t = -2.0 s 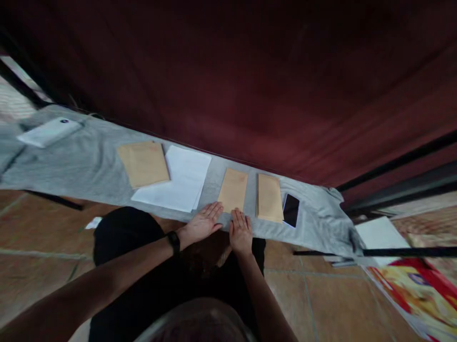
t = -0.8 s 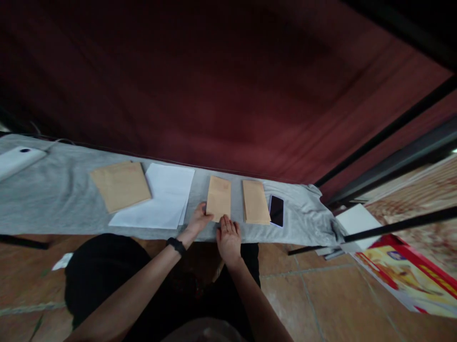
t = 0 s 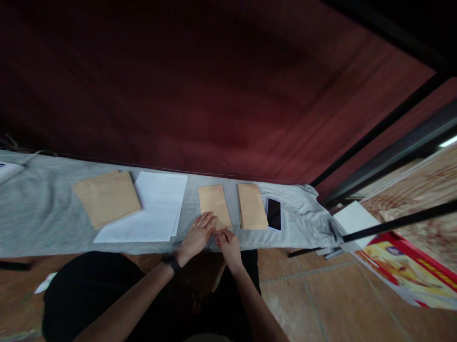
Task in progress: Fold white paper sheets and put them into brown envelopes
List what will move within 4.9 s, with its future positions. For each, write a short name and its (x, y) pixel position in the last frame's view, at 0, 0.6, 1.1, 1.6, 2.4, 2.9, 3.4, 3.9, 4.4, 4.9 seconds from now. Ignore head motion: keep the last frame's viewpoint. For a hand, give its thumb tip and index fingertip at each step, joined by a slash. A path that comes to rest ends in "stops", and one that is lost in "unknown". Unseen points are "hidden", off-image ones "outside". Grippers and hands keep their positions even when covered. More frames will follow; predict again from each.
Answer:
left hand: (211, 229)/(217, 220) (223, 206)/(225, 196) (222, 200)/(225, 191) (221, 220)/(226, 210) (218, 252)/(221, 234) stops
right hand: (220, 232)/(215, 233) (215, 240)/(217, 225) (215, 239)/(215, 225) (222, 239)/(223, 225) (215, 228)/(213, 218) (211, 207)/(213, 197) (211, 197)/(217, 188) (202, 212)/(198, 203) (205, 197)/(206, 189) (215, 213)/(218, 202)

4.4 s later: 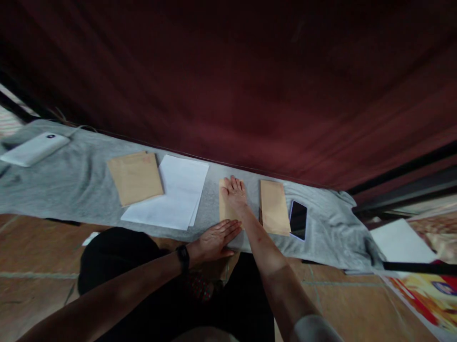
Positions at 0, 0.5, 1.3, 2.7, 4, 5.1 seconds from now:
brown envelope: (231, 200) (231, 200) (231, 200) (227, 206) (274, 208) (274, 207)
left hand: (233, 255)/(242, 231) (234, 253)/(240, 232) (223, 250)/(226, 231) unknown
right hand: (225, 190)/(227, 180) (234, 208)/(238, 196) (239, 244)/(245, 227) (234, 239)/(233, 225) (280, 234)/(276, 240) (255, 237)/(249, 233)

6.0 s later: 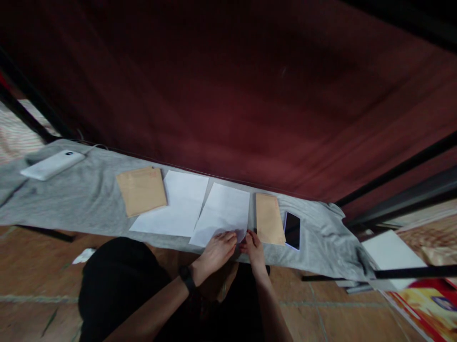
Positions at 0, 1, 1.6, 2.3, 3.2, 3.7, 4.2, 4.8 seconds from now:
left hand: (233, 247)/(238, 245) (229, 235)/(231, 224) (227, 213)/(226, 201) (226, 204)/(228, 196) (226, 194)/(225, 185) (229, 219)/(229, 206) (222, 235)/(221, 219) (217, 245)/(216, 226)
right hand: (247, 233)/(245, 231) (240, 230)/(239, 220) (232, 232)/(235, 219) (231, 207)/(232, 199) (234, 198)/(237, 190) (234, 198)/(238, 190) (232, 201)/(236, 193) (234, 233)/(237, 221)

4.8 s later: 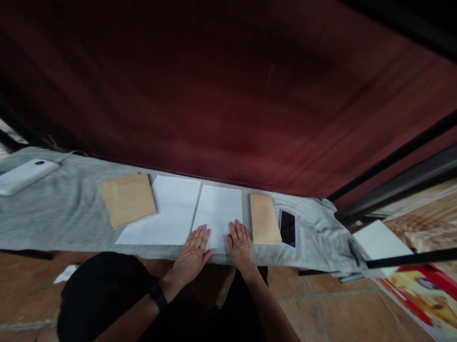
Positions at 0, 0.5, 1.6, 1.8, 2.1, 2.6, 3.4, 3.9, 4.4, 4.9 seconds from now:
white paper sheet: (218, 217) (218, 217) (218, 217) (218, 217) (219, 218) (220, 225) (221, 230) (221, 232) (220, 229) (224, 218)
left hand: (212, 251)/(210, 231) (206, 255)/(212, 239) (196, 254)/(212, 241) (194, 256)/(211, 244) (189, 253)/(207, 240) (188, 255)/(204, 247) (181, 256)/(203, 245) (184, 252)/(201, 246) (192, 241)/(201, 234) (198, 225)/(197, 231)
right hand: (229, 237)/(231, 224) (223, 249)/(224, 234) (224, 258)/(224, 241) (229, 255)/(226, 241) (236, 255)/(229, 244) (243, 262)/(234, 253) (247, 263)/(237, 251) (247, 263)/(238, 250) (248, 251)/(240, 240) (244, 231)/(247, 227)

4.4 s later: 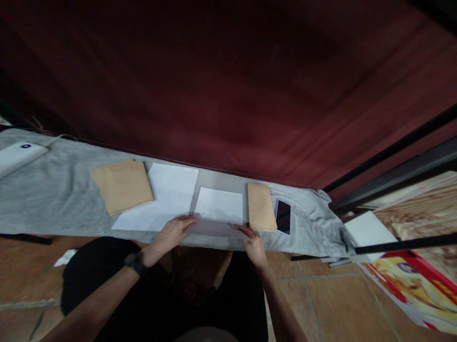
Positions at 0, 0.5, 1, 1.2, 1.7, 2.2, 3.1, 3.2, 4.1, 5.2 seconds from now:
white paper sheet: (218, 217) (221, 207) stops
left hand: (190, 228)/(199, 222) (196, 213)/(194, 218) (196, 211)/(196, 210) (196, 212)/(195, 205) (197, 212)/(199, 206) (196, 212)/(199, 206) (218, 207)/(220, 197) (218, 207)/(220, 197) (222, 205)/(224, 195) (213, 204)/(209, 192)
right hand: (245, 238)/(237, 228) (241, 219)/(244, 215) (237, 216)/(246, 205) (237, 217)/(244, 204) (227, 214)/(229, 202) (220, 214)/(223, 202) (225, 208)/(226, 200) (224, 204)/(224, 197) (227, 205)/(231, 195) (224, 202)/(226, 194)

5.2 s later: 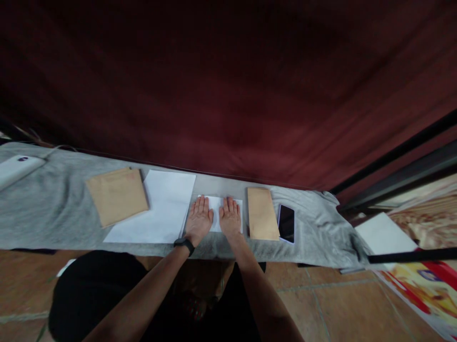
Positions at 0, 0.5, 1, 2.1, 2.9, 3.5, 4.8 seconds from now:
left hand: (210, 212)/(206, 199) (211, 212)/(207, 199) (216, 217)/(216, 205) (218, 224)/(222, 212) (215, 221)/(215, 207) (225, 214)/(224, 201) (209, 234)/(221, 226)
right hand: (222, 210)/(225, 200) (225, 213)/(228, 203) (227, 215)/(231, 204) (240, 213)/(246, 201) (225, 224)/(228, 211) (227, 225)/(231, 212) (233, 231)/(231, 220)

